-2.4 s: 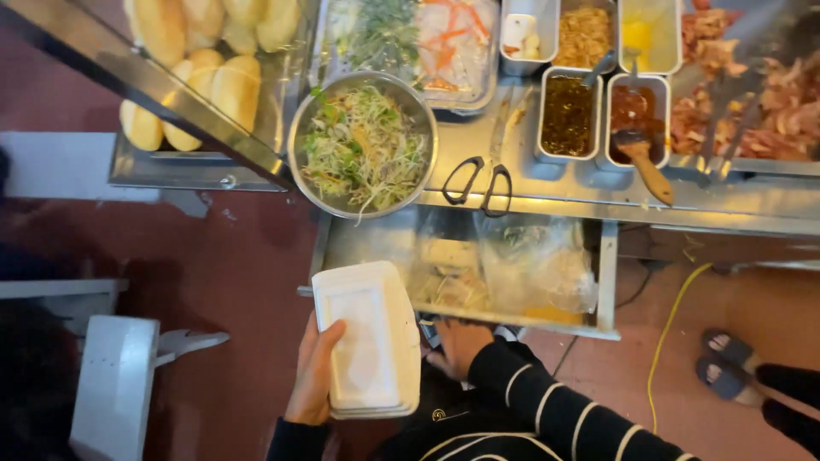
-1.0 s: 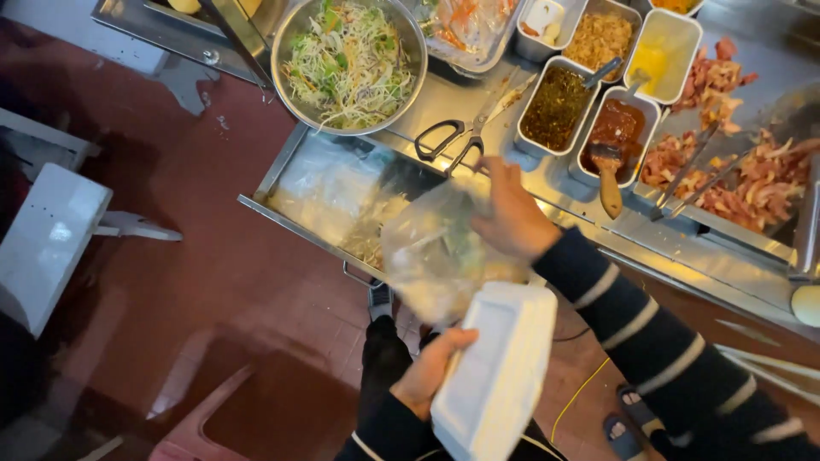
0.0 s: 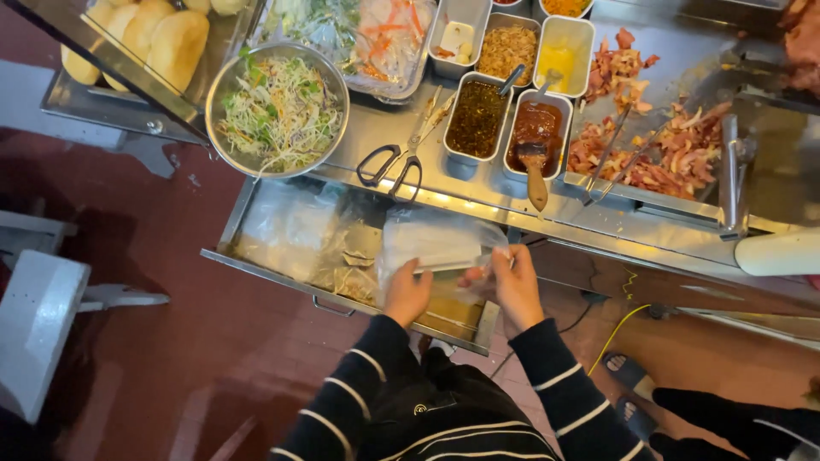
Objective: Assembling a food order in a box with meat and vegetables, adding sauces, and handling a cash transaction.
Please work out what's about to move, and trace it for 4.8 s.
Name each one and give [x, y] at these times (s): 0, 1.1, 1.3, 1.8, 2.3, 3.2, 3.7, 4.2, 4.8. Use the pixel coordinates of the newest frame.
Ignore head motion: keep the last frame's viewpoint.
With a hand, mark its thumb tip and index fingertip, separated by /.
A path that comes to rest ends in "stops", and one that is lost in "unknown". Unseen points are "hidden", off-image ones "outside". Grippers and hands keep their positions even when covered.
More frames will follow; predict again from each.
white foam takeaway box: [436, 246] outside outside outside outside outside hidden hidden hidden
clear plastic bag: [442, 256] outside outside outside outside outside hidden hidden hidden
metal-framed glass cabinet door: hidden hidden hidden hidden outside outside outside outside [585, 307]
left hand: [432, 271]/[414, 266] outside outside outside outside outside outside outside outside
right hand: [491, 249]/[492, 257] outside outside outside outside outside outside outside outside

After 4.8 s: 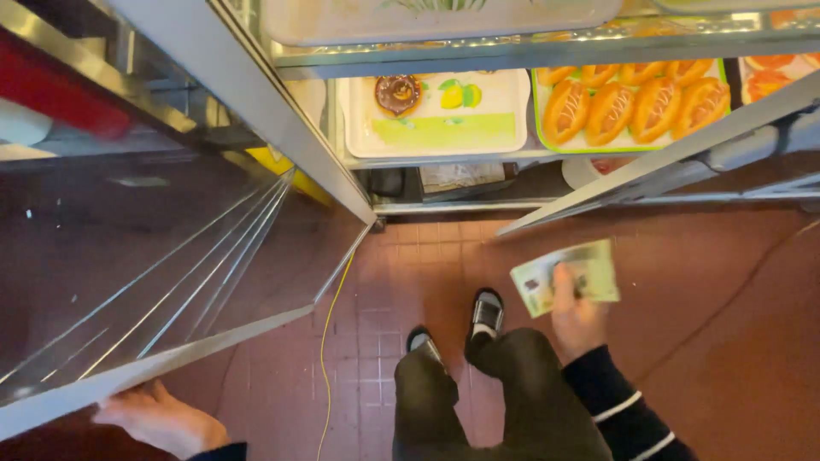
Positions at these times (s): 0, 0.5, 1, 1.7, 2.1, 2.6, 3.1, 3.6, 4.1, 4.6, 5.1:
green banknote: [565, 277] [471, 192] [465, 158] hidden hidden hidden hidden hidden hidden hidden hidden
metal-framed glass cabinet door: [167, 237] [294, 228] stops
black leather wallet: [388, 183] [388, 183] [388, 183] [388, 183] [388, 183] [388, 183] [388, 183] [395, 171] [401, 170] [414, 173] [414, 173]
left hand: [109, 410]/[101, 375] [403, 186]/[390, 169] [451, 162]/[452, 143] [459, 164]/[452, 157] [462, 177]/[460, 162] [457, 148]/[438, 140] [410, 176]/[391, 159] [387, 181]/[373, 165] [389, 180]/[381, 164] [433, 159]/[434, 162] [431, 150]/[432, 153]
right hand: [563, 264]/[566, 262] [470, 194]/[473, 195] [442, 213]/[453, 200] [449, 241]/[452, 219] [447, 234]/[449, 213] [441, 227]/[440, 207] [439, 221]/[437, 199] [431, 199]/[433, 192] [428, 172]/[427, 166] [459, 164]/[469, 166] [456, 169]/[462, 178]

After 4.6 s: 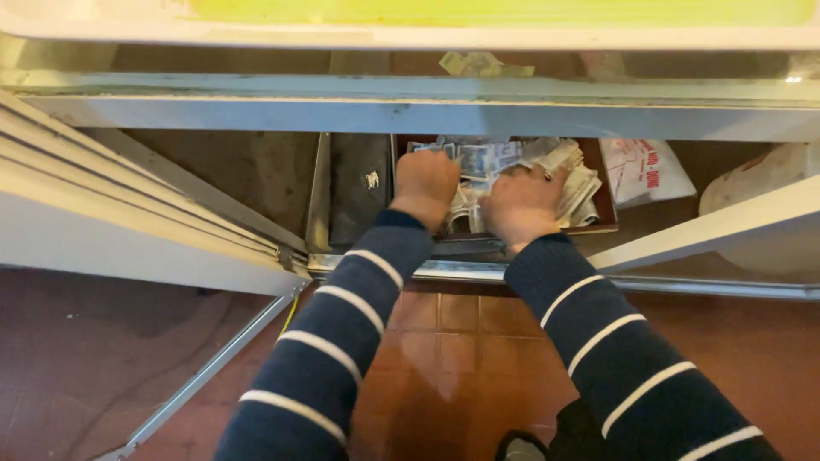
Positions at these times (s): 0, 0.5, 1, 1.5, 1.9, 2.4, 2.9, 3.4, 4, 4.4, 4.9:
thick stack of banknotes: hidden hidden hidden [461, 169] [482, 181] [465, 179] [489, 172] [478, 174] [489, 190] [483, 186] [492, 192]
few blue banknotes: hidden hidden hidden hidden hidden [392, 134] [353, 196] [423, 208] [451, 148] [440, 204] [452, 147]
left hand: [435, 180]/[436, 186] [434, 166]/[435, 172] [444, 162]/[442, 169] [476, 126]/[476, 143] [477, 140]/[435, 124] [379, 127]/[389, 133] [446, 200]/[470, 173] [458, 165]/[447, 173] [464, 188]/[455, 187] [447, 171]/[457, 139] [471, 198]/[461, 198]
right hand: [487, 192]/[507, 198] [480, 198]/[491, 222] [492, 183]/[499, 191] [471, 122]/[473, 97] [462, 168]/[469, 157] [481, 148]/[458, 155] [495, 122]/[467, 135] [497, 109]/[444, 137] [492, 116]/[445, 154] [484, 119]/[438, 163] [488, 118]/[447, 145]

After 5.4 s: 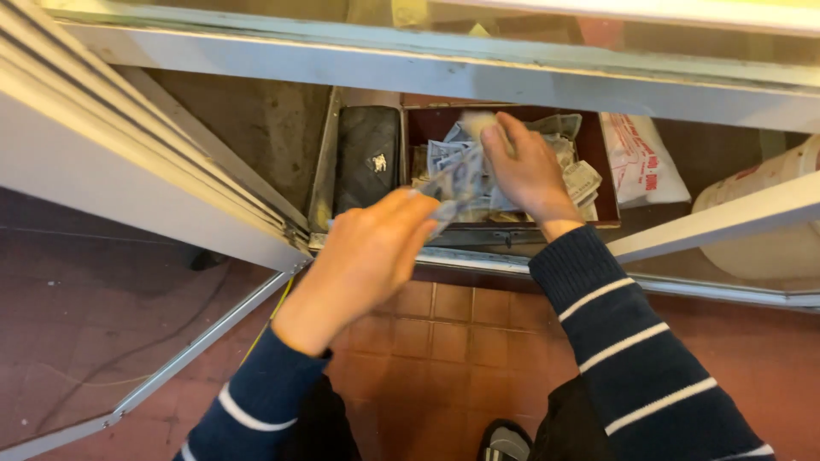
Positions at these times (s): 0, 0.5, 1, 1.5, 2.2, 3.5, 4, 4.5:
few blue banknotes: [451, 188] [546, 343] hidden hidden hidden hidden hidden hidden
left hand: [433, 227]/[444, 218] [470, 207]/[462, 121] unknown
right hand: [485, 122]/[493, 121] [533, 337]/[493, 342] unknown

